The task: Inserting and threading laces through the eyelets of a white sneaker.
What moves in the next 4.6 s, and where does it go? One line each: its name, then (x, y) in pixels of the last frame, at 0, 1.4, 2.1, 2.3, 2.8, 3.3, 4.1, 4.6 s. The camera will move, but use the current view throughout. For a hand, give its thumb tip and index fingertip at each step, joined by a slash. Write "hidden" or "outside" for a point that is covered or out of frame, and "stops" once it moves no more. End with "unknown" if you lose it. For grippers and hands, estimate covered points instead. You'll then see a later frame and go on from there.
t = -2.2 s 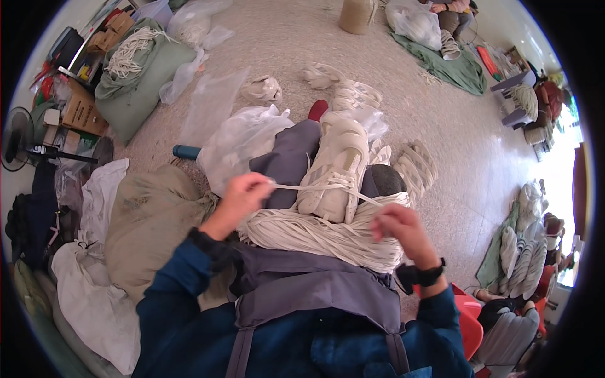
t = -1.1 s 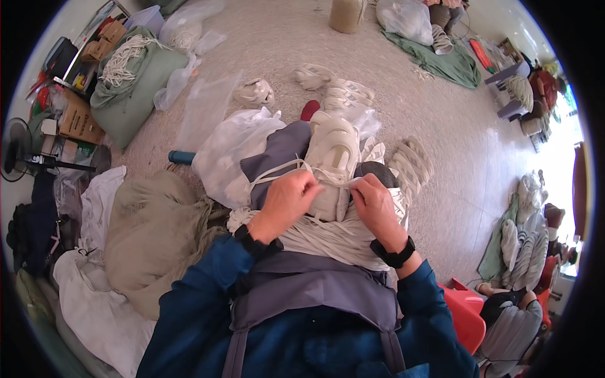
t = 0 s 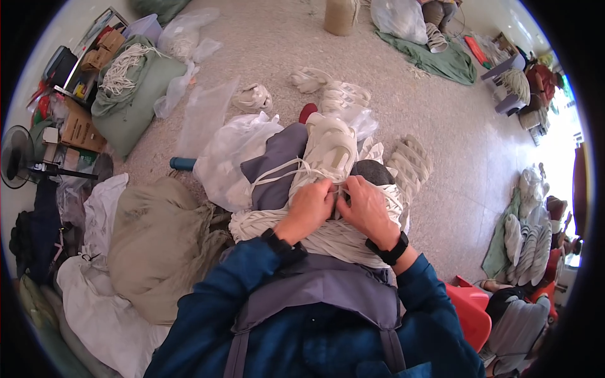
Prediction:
white shoelace: (312, 173) (298, 194) (304, 165) (305, 168) (324, 177) (342, 185) (333, 185) (339, 209)
left hand: (325, 191)/(326, 188) (179, 223)/(179, 223) (315, 191)/(314, 174) (312, 186)/(312, 174) (311, 181)/(309, 175) (315, 174)/(311, 158) (318, 184)/(312, 187) (318, 188)/(315, 179)
right hand: (341, 196)/(348, 188) (342, 200)/(348, 193) (336, 192)/(325, 177) (334, 190)/(323, 175) (349, 186)/(350, 183) (427, 210)/(429, 203) (355, 196)/(365, 198) (372, 255)/(380, 255)

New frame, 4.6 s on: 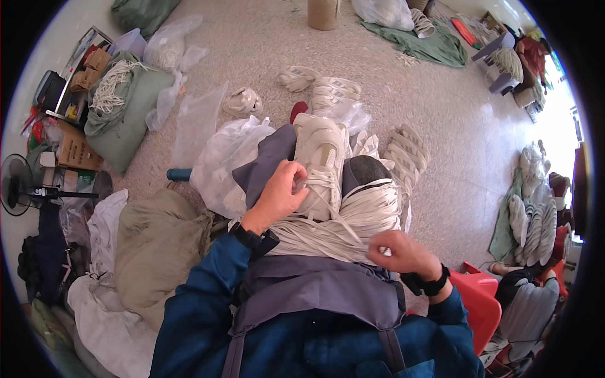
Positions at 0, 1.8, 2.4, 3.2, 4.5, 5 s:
white shoelace: (333, 210) (311, 186) (311, 187) (315, 183) (309, 176) (306, 178)
left hand: (310, 190)/(306, 182) (142, 195)/(143, 191) (262, 192)/(268, 195) (302, 184)/(302, 184) (297, 199)/(294, 179) (327, 198)/(331, 191)
right hand: (371, 254)/(379, 253) (490, 205)/(485, 213) (383, 200)/(377, 197) (354, 190)/(353, 187) (340, 192)/(339, 190) (334, 203)/(342, 195)

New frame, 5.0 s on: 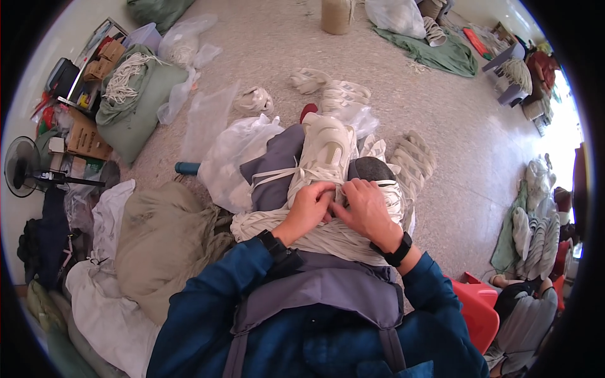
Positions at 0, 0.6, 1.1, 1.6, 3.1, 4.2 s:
white shoelace: (312, 175) (314, 176) (311, 176) (320, 179) (312, 174) (327, 182)
left hand: (331, 196)/(336, 190) (314, 202)/(314, 202) (272, 207)/(271, 197) (311, 190)/(311, 187) (305, 186)/(304, 181) (320, 183)/(311, 187)

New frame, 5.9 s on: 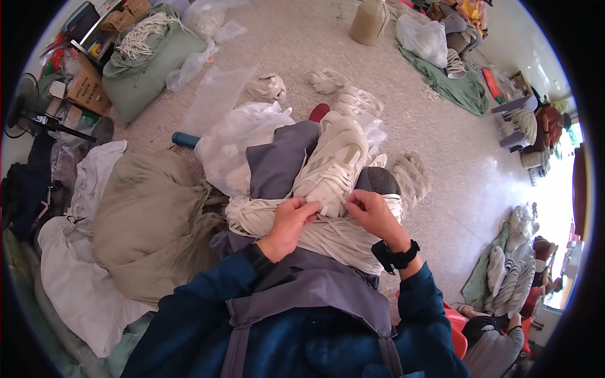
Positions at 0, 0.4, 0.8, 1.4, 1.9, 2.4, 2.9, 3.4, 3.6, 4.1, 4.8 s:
white shoelace: (335, 186) (332, 182) (290, 157) (338, 184) (330, 179) (312, 174) (310, 166) (307, 163) (307, 162) (308, 165) (324, 177)
left hand: (317, 203)/(319, 201) (329, 192)/(337, 188) (322, 174)/(335, 180) (326, 184)/(333, 182) (322, 184)/(331, 180) (327, 187)/(333, 182) (326, 190)/(333, 183) (322, 189)/(331, 185) (320, 189)/(330, 184) (321, 188)/(329, 184) (328, 191)/(336, 186)
right hand: (349, 204)/(350, 205) (343, 207)/(341, 208) (308, 151)/(298, 155) (361, 199)/(362, 201) (388, 169)/(385, 178) (339, 199)/(343, 201) (336, 180)/(338, 179) (334, 188)/(337, 186) (329, 184)/(331, 182) (336, 185)/(338, 184) (356, 200)/(365, 205)

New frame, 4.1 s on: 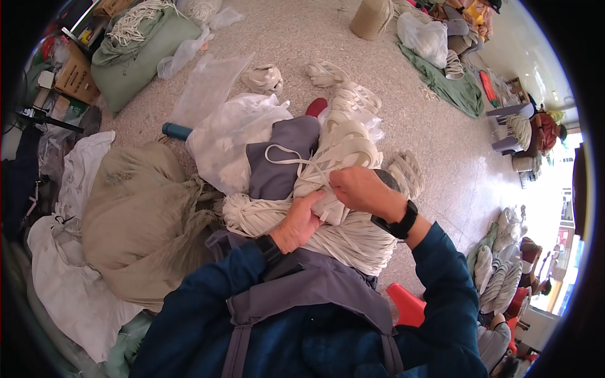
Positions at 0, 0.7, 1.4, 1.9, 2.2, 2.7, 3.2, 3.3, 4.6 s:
white shoelace: (310, 165) (326, 179) (339, 187) (336, 206) (368, 205) (374, 204) (340, 188) (339, 187) (334, 186)
left hand: (322, 189)/(329, 184) (329, 192)/(336, 187) (320, 200)/(330, 197) (322, 219)/(320, 213) (304, 207)/(305, 209) (321, 194)/(326, 190) (325, 195)/(332, 189) (324, 195)/(331, 188) (328, 201)/(333, 189)
right hand: (338, 187)/(341, 186) (358, 203)/(366, 208) (367, 203)/(367, 199) (351, 213)/(352, 220) (456, 228)/(447, 232) (506, 244)/(505, 236) (347, 204)/(343, 201) (348, 202)/(347, 200) (338, 194)/(340, 191)

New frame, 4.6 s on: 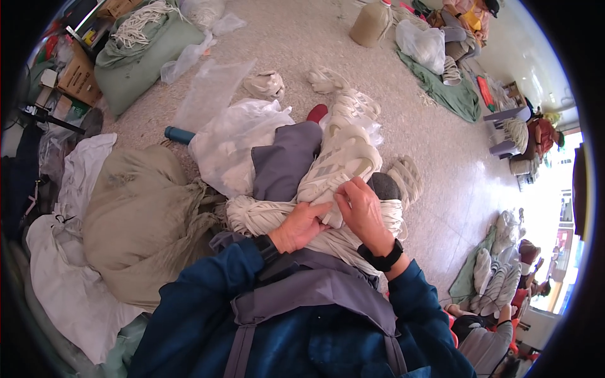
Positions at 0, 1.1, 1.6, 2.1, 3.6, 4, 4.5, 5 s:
white shoelace: (337, 188) (338, 185) (311, 177) (337, 194) (340, 184) (341, 186) (337, 188) (341, 184)
left hand: (331, 203)/(335, 192) (321, 170)/(324, 178) (249, 142)/(246, 125) (321, 194)/(325, 185) (330, 182)/(331, 180) (327, 188)/(324, 183) (323, 191)/(316, 187) (328, 190)/(328, 185)
right hand: (340, 196)/(343, 193) (352, 204)/(367, 176) (347, 212)/(357, 207) (362, 222)/(368, 220) (351, 194)/(356, 195) (354, 198)/(359, 199) (349, 207)/(353, 205) (346, 199)/(350, 198)

